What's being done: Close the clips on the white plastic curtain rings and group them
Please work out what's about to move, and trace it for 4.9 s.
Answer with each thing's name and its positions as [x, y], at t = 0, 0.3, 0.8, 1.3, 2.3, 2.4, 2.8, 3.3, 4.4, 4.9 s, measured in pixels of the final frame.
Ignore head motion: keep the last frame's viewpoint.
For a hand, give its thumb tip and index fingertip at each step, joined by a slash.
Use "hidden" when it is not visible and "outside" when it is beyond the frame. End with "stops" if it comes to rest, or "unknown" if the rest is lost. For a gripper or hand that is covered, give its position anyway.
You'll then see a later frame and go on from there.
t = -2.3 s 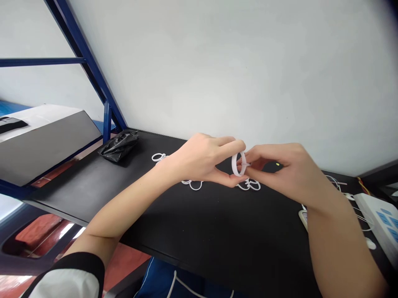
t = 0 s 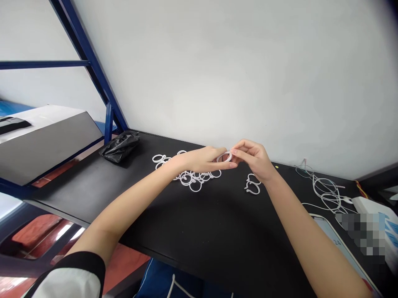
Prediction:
white plastic curtain ring: [225, 157] [221, 152] [224, 150] [221, 151] [227, 167] stops
left hand: [237, 166]/[224, 166] [237, 153]/[228, 155] [237, 156]/[231, 155] [238, 162]/[222, 160] [244, 185]/[228, 173] [244, 187]/[229, 174] [243, 189]/[229, 176] [243, 188]/[229, 176] [240, 187]/[227, 177] [239, 186]/[227, 177]
right hand: [230, 151]/[233, 155] [231, 155]/[233, 154] [233, 149]/[236, 152] [233, 157]/[232, 158] [265, 185]/[249, 189] [264, 185]/[248, 187] [258, 182]/[244, 184] [260, 179]/[245, 185] [258, 180]/[253, 193] [257, 179]/[256, 192]

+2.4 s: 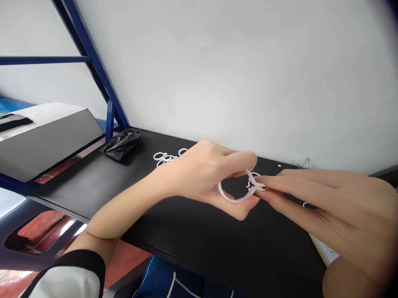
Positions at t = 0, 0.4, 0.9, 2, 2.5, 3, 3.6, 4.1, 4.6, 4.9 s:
white plastic curtain ring: hidden hidden hidden hidden hidden hidden [234, 187] [218, 184] [215, 191] [215, 191]
left hand: [250, 195]/[233, 181] [249, 197]/[234, 183] [248, 197]/[233, 183] [246, 195]/[231, 184] [244, 194]/[231, 184] [246, 195]/[238, 187] [242, 188]/[237, 179] [213, 183]/[218, 179] [212, 184]/[217, 173] [219, 178]/[219, 167]
right hand: [272, 194]/[254, 195] [266, 191]/[250, 192] [268, 189]/[250, 192] [266, 188]/[260, 202] [265, 187]/[263, 201] unknown

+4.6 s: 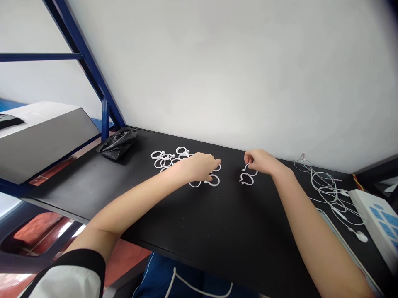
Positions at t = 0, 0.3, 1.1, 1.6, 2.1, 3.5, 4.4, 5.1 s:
white plastic curtain ring: [251, 170] [247, 156] [248, 160] [244, 161] [230, 160] hidden hidden hidden
left hand: [210, 178]/[214, 168] [217, 171]/[217, 162] [240, 166]/[230, 168] [234, 165]/[224, 169] [223, 162]/[217, 166] [243, 162]/[236, 156] [241, 170]/[233, 164] [241, 172]/[232, 164]
right hand: [253, 167]/[248, 165] [254, 156]/[254, 156] [238, 158]/[248, 159] [236, 161]/[238, 162] [230, 163]/[224, 153] [243, 155]/[242, 152] [248, 169]/[245, 172] [248, 170]/[244, 174]

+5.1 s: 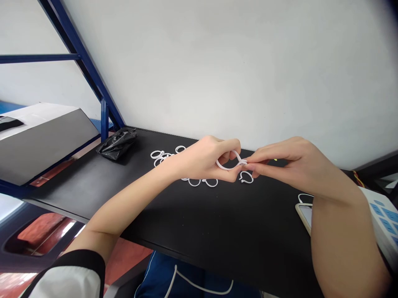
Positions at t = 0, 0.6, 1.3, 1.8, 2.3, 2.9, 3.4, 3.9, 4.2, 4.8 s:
white plastic curtain ring: [228, 159] [228, 161] [226, 159] [216, 157] hidden hidden hidden hidden hidden hidden
white plastic curtain ring: [246, 177] [246, 177] [246, 177] [247, 176] [245, 179] [244, 179] [239, 153] [235, 154] [239, 159] [238, 159]
left hand: [240, 171]/[231, 163] [239, 171]/[232, 166] [232, 167]/[227, 161] [220, 167]/[214, 157] [212, 163]/[209, 156] [209, 166]/[200, 161] [217, 164]/[210, 155] [243, 162]/[232, 152] [246, 170]/[231, 165] [244, 165]/[228, 166]
right hand: [247, 169]/[244, 172] [247, 169]/[244, 176] [242, 165]/[242, 173] [250, 179]/[246, 172] [253, 177]/[247, 175] [249, 177]/[246, 176] [242, 164]/[247, 161] [230, 168]/[249, 164] [233, 174]/[252, 170] [227, 179]/[248, 178]

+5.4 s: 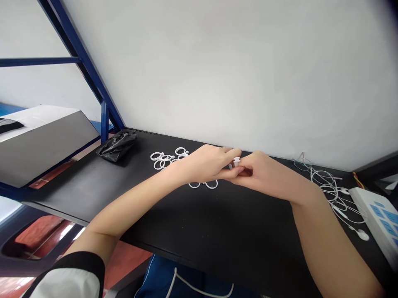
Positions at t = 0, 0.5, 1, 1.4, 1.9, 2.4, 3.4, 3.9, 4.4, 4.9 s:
white plastic curtain ring: [234, 163] [233, 165] [233, 164] [234, 160] [230, 163] [226, 164] [230, 152] [226, 149] stops
left hand: [242, 169]/[228, 167] [240, 167]/[223, 169] [238, 164]/[220, 169] [234, 161]/[225, 162] [231, 166]/[224, 166] [232, 170]/[226, 163] [254, 169]/[231, 153] [244, 148]/[234, 153] [240, 147]/[232, 156] [240, 149]/[231, 156]
right hand: [232, 177]/[254, 176] [244, 180]/[267, 176] [248, 179]/[269, 175] [239, 165]/[242, 167] [237, 166]/[236, 169] [237, 165]/[236, 168] [243, 152]/[248, 155] [244, 155]/[248, 159] [245, 157]/[242, 159] [245, 156]/[242, 161]

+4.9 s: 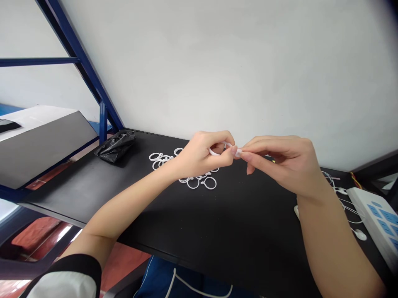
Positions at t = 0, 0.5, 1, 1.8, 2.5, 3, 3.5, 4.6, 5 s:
white plastic curtain ring: [210, 183] [210, 183] [210, 183] [210, 183] [210, 183] [210, 183] [219, 188] [239, 189] [239, 189]
white plastic curtain ring: [221, 150] [222, 150] [222, 151] [221, 168] [191, 161] hidden hidden hidden hidden
pile of white curtain rings: [180, 168] [180, 168] [180, 168] [180, 168] [180, 168] [189, 176] [197, 180] [204, 179] [204, 180]
left hand: [238, 150]/[228, 156] [237, 150]/[227, 156] [236, 152]/[227, 159] [226, 179]/[223, 169] [192, 162]/[189, 160] [184, 170]/[180, 152] [200, 179]/[197, 160] [174, 156]/[176, 154] [190, 164]/[187, 164]
right hand: [242, 156]/[239, 162] [241, 155]/[239, 162] [242, 157]/[241, 164] [237, 175]/[247, 173] [222, 177]/[219, 177] [209, 173]/[209, 168] [204, 186]/[204, 165] [229, 176]/[225, 165] [232, 171]/[225, 166]

